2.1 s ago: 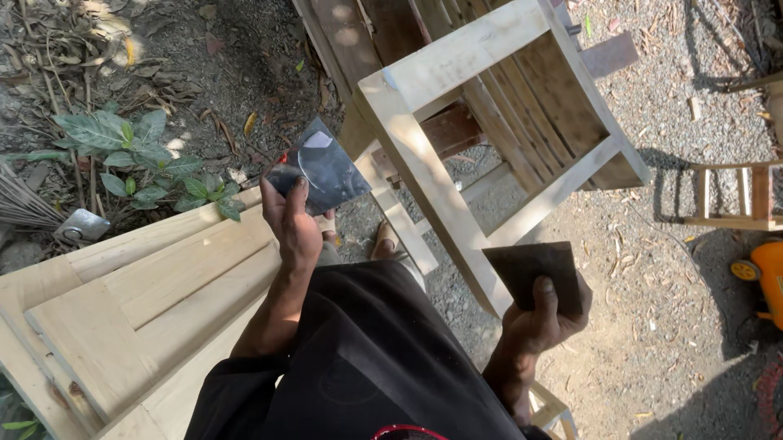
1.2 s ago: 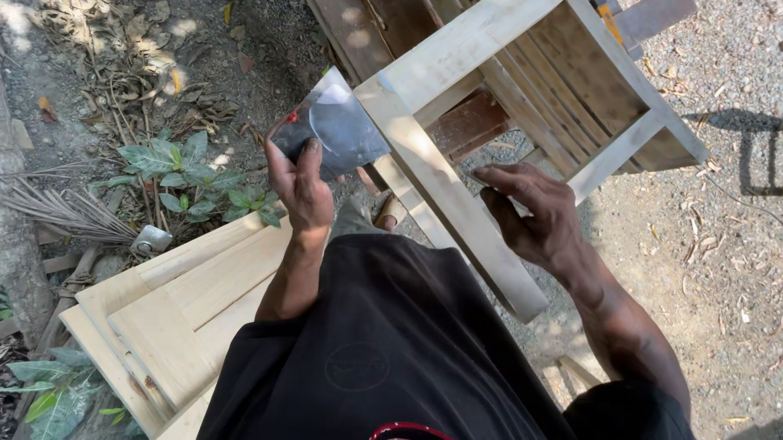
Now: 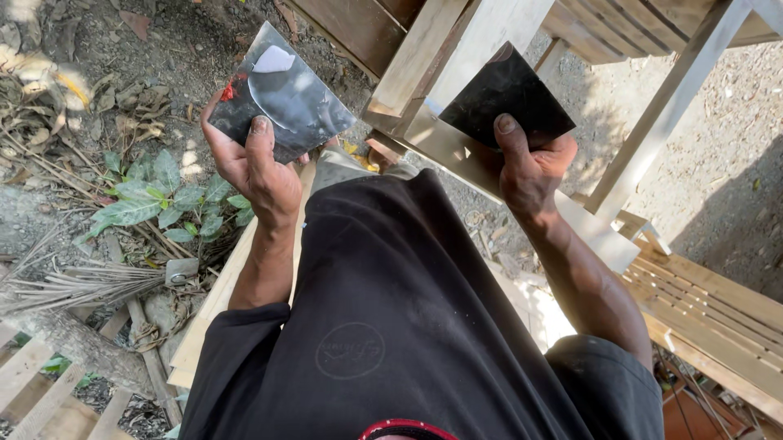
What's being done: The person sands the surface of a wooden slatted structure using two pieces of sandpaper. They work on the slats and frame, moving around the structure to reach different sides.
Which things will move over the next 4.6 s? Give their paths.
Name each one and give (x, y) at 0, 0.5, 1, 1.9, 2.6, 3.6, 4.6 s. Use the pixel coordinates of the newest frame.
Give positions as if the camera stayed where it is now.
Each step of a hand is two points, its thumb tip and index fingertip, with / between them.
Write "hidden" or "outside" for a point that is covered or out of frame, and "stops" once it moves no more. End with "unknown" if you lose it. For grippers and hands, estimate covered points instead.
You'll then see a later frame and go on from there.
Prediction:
metal scraper with putty and red dab: (281, 98) (285, 98) (266, 88) (248, 73) (337, 51) (440, 67) (474, 80)
plain dark metal scraper: (507, 101) (494, 106) (498, 104) (514, 99) (496, 94) (570, 112) (582, 105)
left hand: (257, 127)/(232, 90) (260, 120)/(236, 83) (238, 112)/(214, 76) (224, 98)/(199, 65) (314, 75)/(287, 24) (409, 85)/(397, 31) (439, 103)/(430, 57)
right hand: (504, 119)/(502, 120) (497, 119)/(496, 112) (495, 123)/(496, 115) (510, 120)/(498, 107) (496, 105)/(507, 94) (578, 131)/(575, 120) (571, 141)/(555, 132)

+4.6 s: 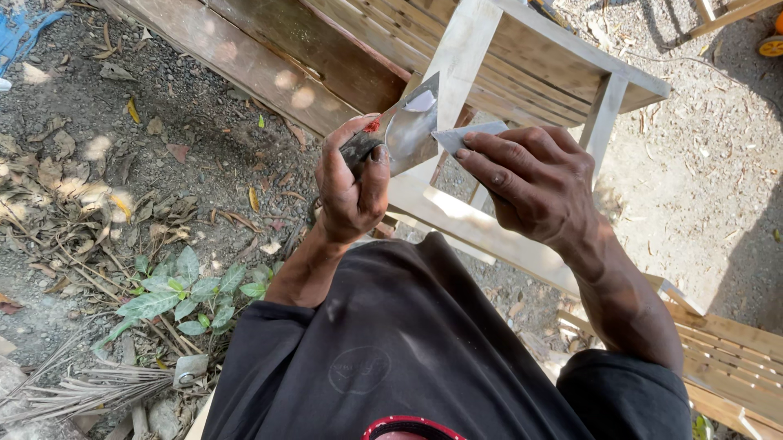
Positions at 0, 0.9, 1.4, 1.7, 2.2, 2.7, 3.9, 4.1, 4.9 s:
metal scraper with putty and red dab: (399, 132) (303, 128) (324, 128) (336, 128) (318, 138) (335, 154) (425, 103) (456, 85) (355, 140)
plain dark metal scraper: (475, 137) (405, 178) (412, 181) (413, 181) (412, 168) (432, 165) (531, 134) (538, 105) (504, 57)
left hand: (377, 150)/(364, 119) (283, 151)/(256, 124) (303, 144)/(289, 127) (318, 142)/(303, 126) (301, 149)/(279, 131) (317, 164)/(307, 139) (403, 102)/(402, 71) (434, 86)/(431, 54) (336, 149)/(322, 132)
right hand: (479, 165)/(459, 157) (429, 189)/(405, 180) (418, 212)/(389, 187) (434, 207)/(394, 189) (438, 193)/(407, 170) (432, 187)/(429, 163) (530, 132)/(538, 114) (535, 109)/(538, 88) (503, 60)/(502, 53)

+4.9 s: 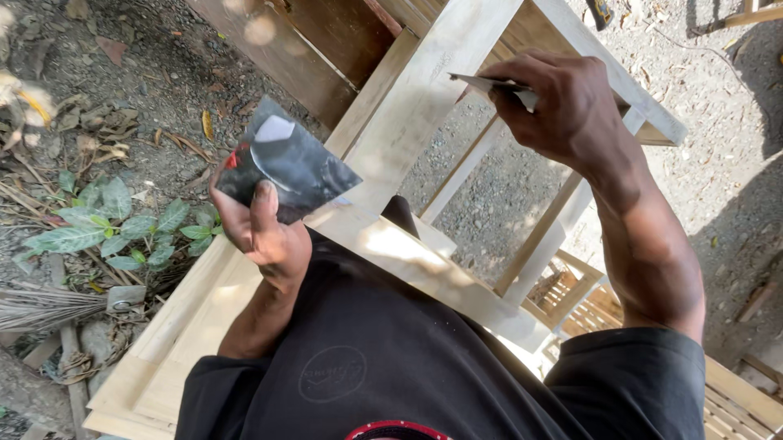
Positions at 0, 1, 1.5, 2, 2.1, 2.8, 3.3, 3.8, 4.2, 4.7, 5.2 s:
metal scraper with putty and red dab: (284, 165) (288, 180) (292, 178) (291, 177) (290, 180) (289, 175) (320, 173) (285, 122) (278, 139) (385, 225) (355, 187)
plain dark metal scraper: (495, 86) (473, 43) (475, 37) (479, 36) (486, 37) (483, 64) (464, 62) (414, 91) (359, 156) (460, 230) (517, 213)
left hand: (253, 180)/(241, 146) (269, 196)/(242, 171) (271, 200)/(244, 176) (272, 202)/(242, 177) (273, 200)/(243, 174) (269, 195)/(245, 170) (291, 185)/(284, 155) (256, 130)/(255, 97) (249, 154)/(242, 105) (347, 219)/(361, 178) (318, 203)/(321, 158)
right hand: (493, 90)/(494, 80) (476, 67)/(454, 72) (478, 74)/(453, 76) (483, 77)/(459, 77) (489, 75)/(464, 76) (487, 60)/(466, 57) (474, 63)/(456, 55) (414, 98)/(408, 66) (379, 182)/(366, 189) (459, 218)/(474, 197) (517, 215)/(526, 198)

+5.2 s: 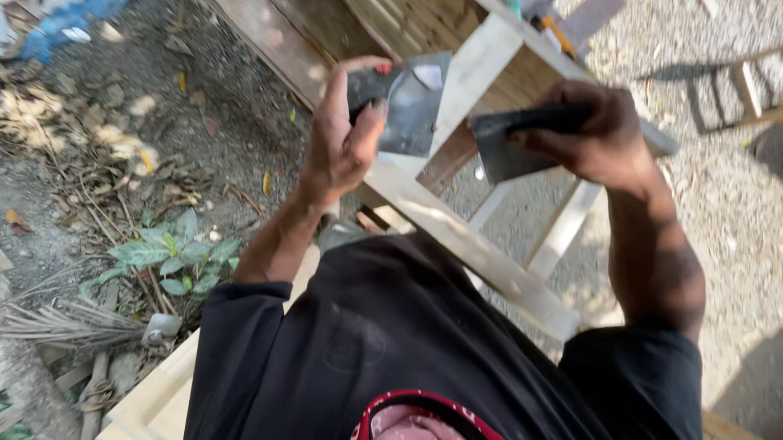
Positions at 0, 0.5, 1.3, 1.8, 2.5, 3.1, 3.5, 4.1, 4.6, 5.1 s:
metal scraper with putty and red dab: (399, 104) (422, 126) (355, 141) (360, 141) (360, 140) (363, 144) (372, 141) (376, 146) (377, 144) (360, 113)
plain dark metal scraper: (520, 142) (494, 162) (480, 82) (471, 88) (481, 70) (462, 91) (463, 77) (455, 81) (426, 104) (530, 174)
left hand: (373, 112)/(379, 81) (402, 119)/(412, 85) (338, 156)/(321, 132) (344, 155)/(329, 133) (344, 158)/(328, 135) (349, 153)/(338, 135) (353, 153)/(348, 136) (358, 152)/(353, 135) (357, 146)/(361, 128) (340, 119)/(344, 92)
right hand: (520, 143)/(525, 128) (494, 164)/(503, 151) (495, 75)/(477, 76) (483, 89)/(471, 90) (494, 82)/(480, 82) (483, 85)/(467, 86) (478, 80)/(464, 84) (467, 87)/(458, 89) (438, 117)/(427, 109) (531, 183)/(538, 171)

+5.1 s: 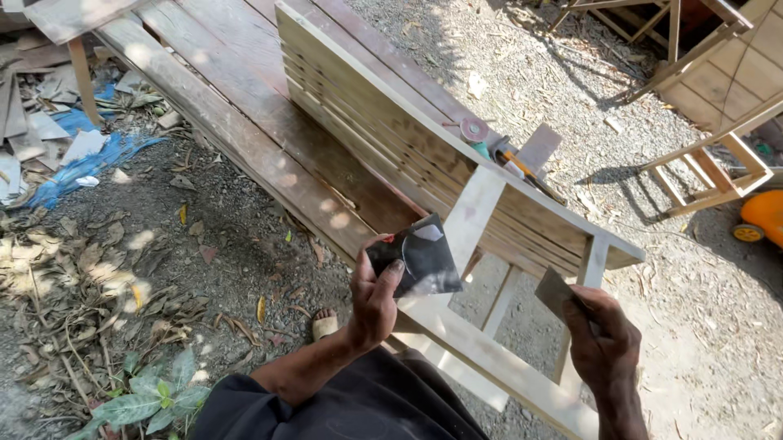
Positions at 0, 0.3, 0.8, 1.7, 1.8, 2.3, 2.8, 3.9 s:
metal scraper with putty and red dab: (416, 259) (563, 341) outside (765, 433) (724, 405) (663, 295) (596, 183) (539, 155)
plain dark metal scraper: (563, 297) (654, 401) outside (738, 368) (741, 377) (729, 306) (701, 200) (547, 77)
left hand: (401, 266)/(399, 242) (542, 345)/(537, 314) outside/(675, 409) (747, 434)/(741, 418) (717, 407)/(708, 391) (663, 301)/(652, 294) (598, 188)/(589, 183) (547, 155)/(536, 168)
right hand: (566, 305)/(569, 294) (656, 416)/(678, 410) outside (761, 371)/(757, 367) (761, 377)/(753, 370) (749, 316)/(744, 310) (714, 202)/(706, 197) (556, 72)/(551, 70)

